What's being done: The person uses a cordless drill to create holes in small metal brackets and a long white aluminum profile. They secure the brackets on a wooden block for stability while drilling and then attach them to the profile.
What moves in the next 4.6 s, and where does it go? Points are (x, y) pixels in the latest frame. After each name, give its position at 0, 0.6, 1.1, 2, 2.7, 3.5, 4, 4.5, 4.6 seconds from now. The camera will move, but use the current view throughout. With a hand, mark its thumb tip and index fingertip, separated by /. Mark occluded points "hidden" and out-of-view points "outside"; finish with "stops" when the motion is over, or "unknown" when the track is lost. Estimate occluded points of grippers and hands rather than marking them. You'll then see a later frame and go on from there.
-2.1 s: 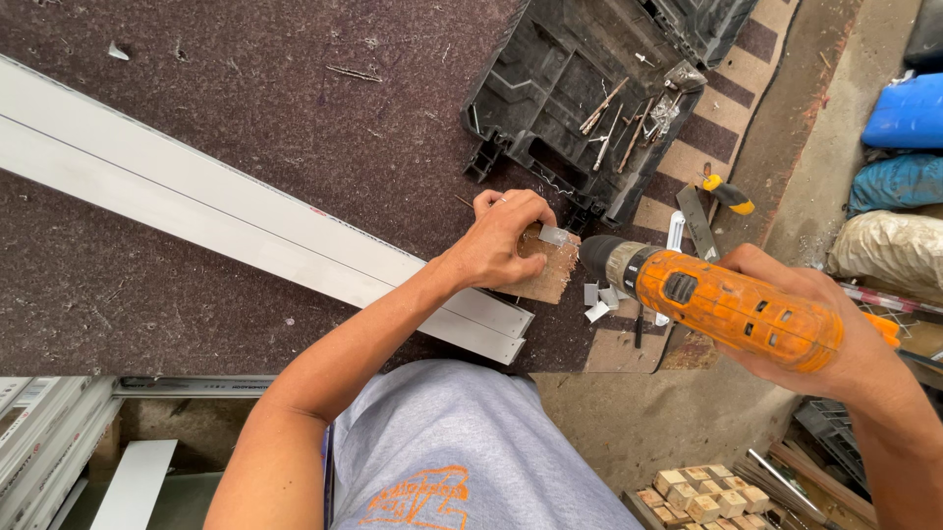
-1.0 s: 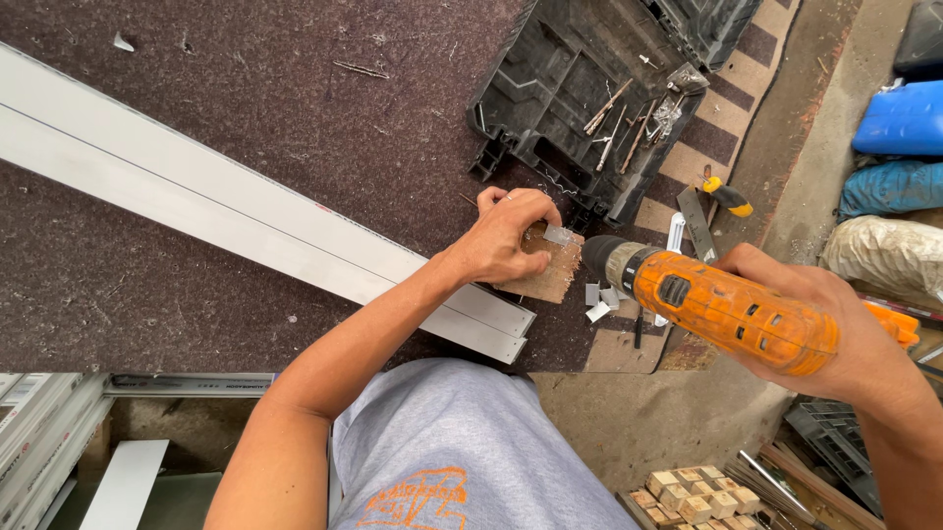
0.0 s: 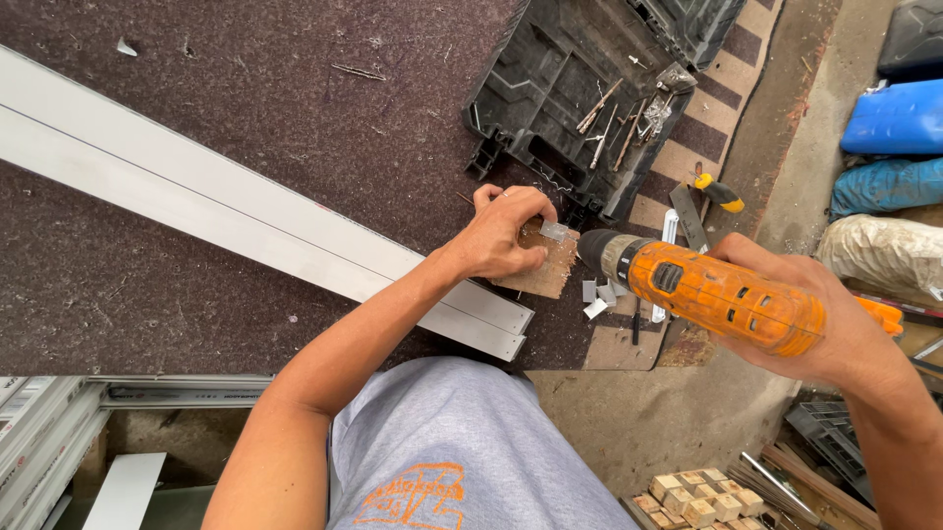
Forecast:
orange cordless drill: (704, 291) (706, 289) (711, 287) (706, 285) (707, 284) (701, 279) (769, 291) (717, 275) (717, 275)
right hand: (706, 331)/(705, 284) (706, 330)/(708, 284) (707, 328)/(708, 283) (708, 327)/(701, 285) (712, 329)/(706, 281) (701, 320)/(702, 275) (767, 339)/(766, 294) (717, 328)/(712, 285) (716, 327)/(709, 283)

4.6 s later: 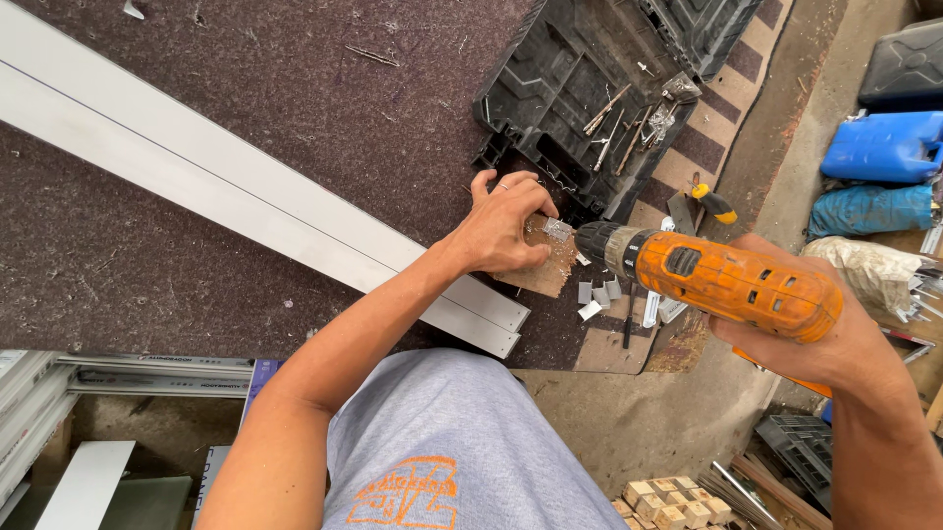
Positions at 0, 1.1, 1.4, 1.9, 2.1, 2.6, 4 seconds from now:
orange cordless drill: (719, 280) (702, 299) (701, 297) (708, 289) (708, 288) (708, 288) (714, 282)
right hand: (715, 330)/(711, 287) (710, 328)/(705, 276) (708, 326)/(703, 270) (718, 319)/(704, 253) stops

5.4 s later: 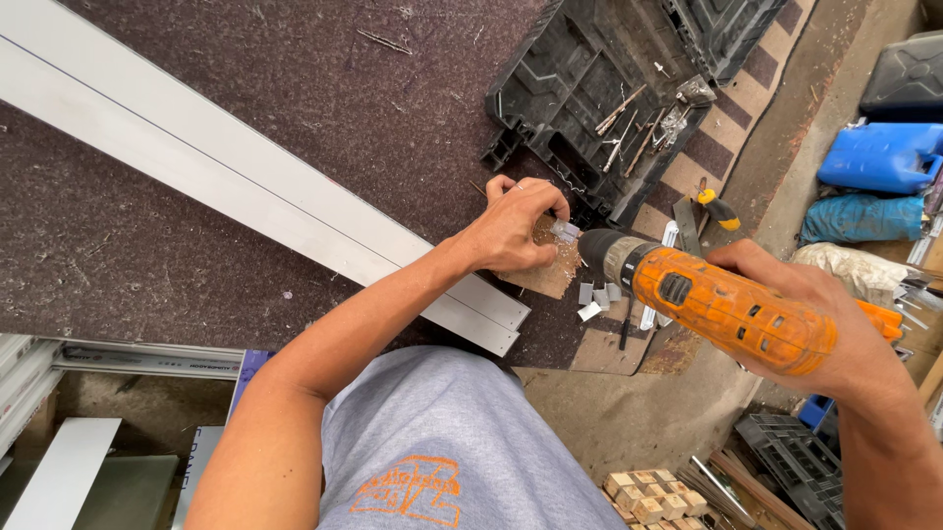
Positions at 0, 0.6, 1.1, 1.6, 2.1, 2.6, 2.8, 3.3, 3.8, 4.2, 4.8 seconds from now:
orange cordless drill: (713, 305) (764, 329) (701, 378) (657, 391) (662, 397) (657, 385) (668, 383) (695, 386) (728, 344) (733, 339) (741, 328)
small metal angle bracket: (564, 231) (562, 229) (577, 221) (598, 248) stops
small metal angle bracket: (585, 293) (585, 293) (585, 293) (578, 257) (570, 208) (546, 196) (556, 200) (570, 213) stops
left hand: (548, 253)/(558, 222) (547, 253)/(556, 220) (564, 234)/(565, 211) (576, 283)/(587, 272) (564, 223)/(554, 199) (540, 202)/(541, 177) (546, 209)/(548, 186) (549, 231)/(561, 198) (554, 244)/(563, 216) stops
right hand: (714, 337)/(711, 270) (754, 352)/(750, 285) (664, 383)/(695, 367) (625, 381)/(652, 374) (633, 382)/(656, 373) (625, 374)/(649, 363) (637, 371)/(663, 363) (663, 399)/(700, 371) (706, 380)/(721, 334) (708, 374)/(730, 334) (733, 363)/(734, 316)

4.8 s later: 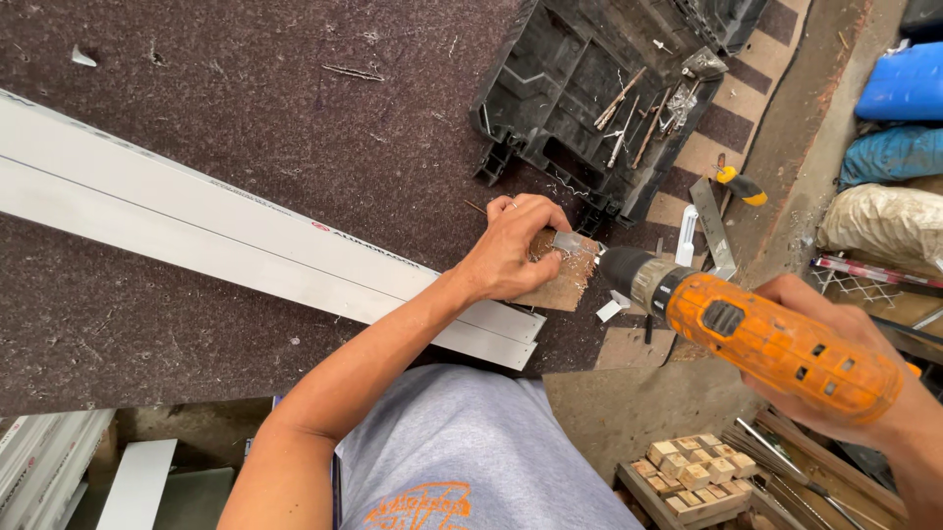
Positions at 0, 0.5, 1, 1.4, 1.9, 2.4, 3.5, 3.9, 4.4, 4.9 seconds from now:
orange cordless drill: (754, 336) (759, 332) (755, 336) (750, 338) (750, 331) (745, 335) (840, 362) (763, 324) (773, 319) (809, 285)
right hand: (748, 371)/(746, 324) (738, 363)/(742, 322) (741, 370)/(747, 325) (749, 373)/(748, 318) (744, 363)/(743, 313) (753, 362)/(741, 308) (770, 372)/(761, 328) (759, 362)/(759, 320) (761, 358)/(769, 311) (789, 327)/(801, 289)

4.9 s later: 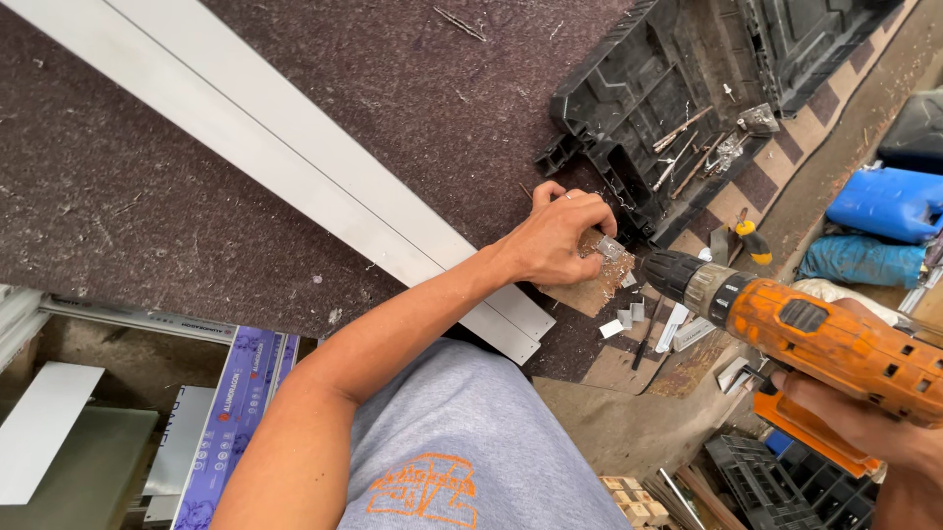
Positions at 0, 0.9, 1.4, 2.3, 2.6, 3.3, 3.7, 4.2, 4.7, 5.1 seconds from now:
orange cordless drill: (810, 339) (783, 363) (766, 380) (765, 373) (764, 370) (756, 365) (890, 442) (751, 415) (763, 294) (778, 320)
small metal angle bracket: (610, 249) (607, 252) (607, 256) (601, 259) (598, 256) (598, 253) (580, 244) (586, 211) (587, 220) (567, 215)
left hand: (594, 263)/(606, 238) (589, 272)/(601, 242) (587, 270)/(600, 244) (584, 276)/(596, 246) (583, 275)/(594, 245) (582, 275)/(593, 242) (589, 266)/(593, 235) (628, 230)/(621, 223) (639, 250)/(644, 238) (619, 235)/(632, 222)
right hand: (783, 372)/(802, 340) (773, 399)/(777, 343) (773, 396)/(773, 351) (751, 383)/(759, 339) (742, 381)/(756, 336) (757, 401)/(750, 333) (800, 461)/(847, 425) (671, 368)/(690, 361) (699, 237)/(718, 241) (635, 283)/(656, 285)

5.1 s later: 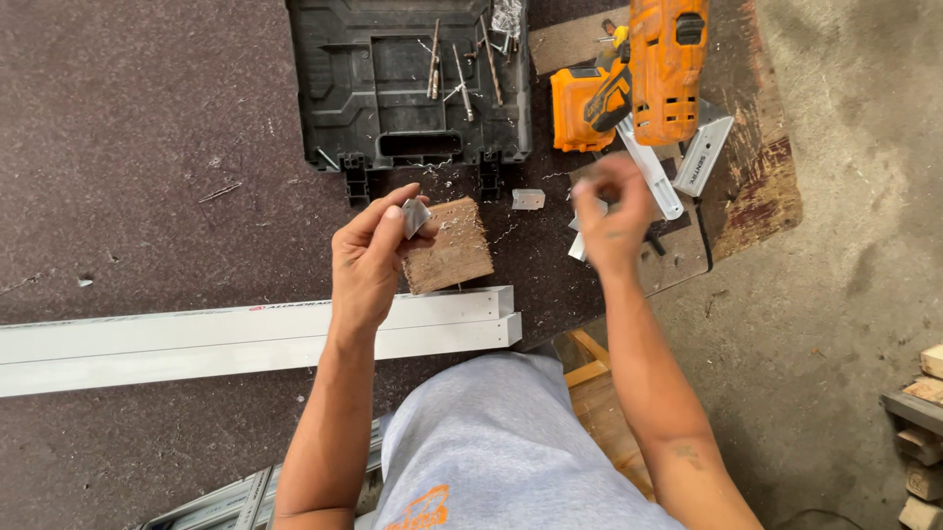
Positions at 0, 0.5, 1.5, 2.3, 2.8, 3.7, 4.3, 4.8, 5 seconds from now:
small metal angle bracket: (415, 216) (412, 222) (530, 319) (565, 264) stops
small metal angle bracket: (578, 247) (578, 247) (578, 247) (578, 247) (578, 247) (593, 228) (592, 245) (600, 250) (536, 279)
wooden block: (446, 246) (446, 246) (446, 246) (446, 246) (446, 246) (453, 203) (453, 181) (389, 217) (389, 217)
long white aluminum profile: (258, 339) (258, 339) (258, 339) (269, 320) (286, 315) (303, 332) stops
left hand: (402, 211)/(416, 187) (405, 229)/(412, 207) (512, 340)/(508, 320) (445, 353)/(434, 277) (407, 348)/(381, 276) (467, 278)/(477, 258) (486, 219)/(421, 143) (417, 265)/(358, 207) (489, 302)/(509, 252)
right hand: (577, 181)/(605, 160) (573, 193)/(576, 194) (542, 323)/(541, 309) (494, 347)/(504, 285) (510, 323)/(526, 290) (590, 235)/(602, 217) (581, 253)/(593, 234) (589, 263)/(598, 245) (535, 292)/(540, 280)

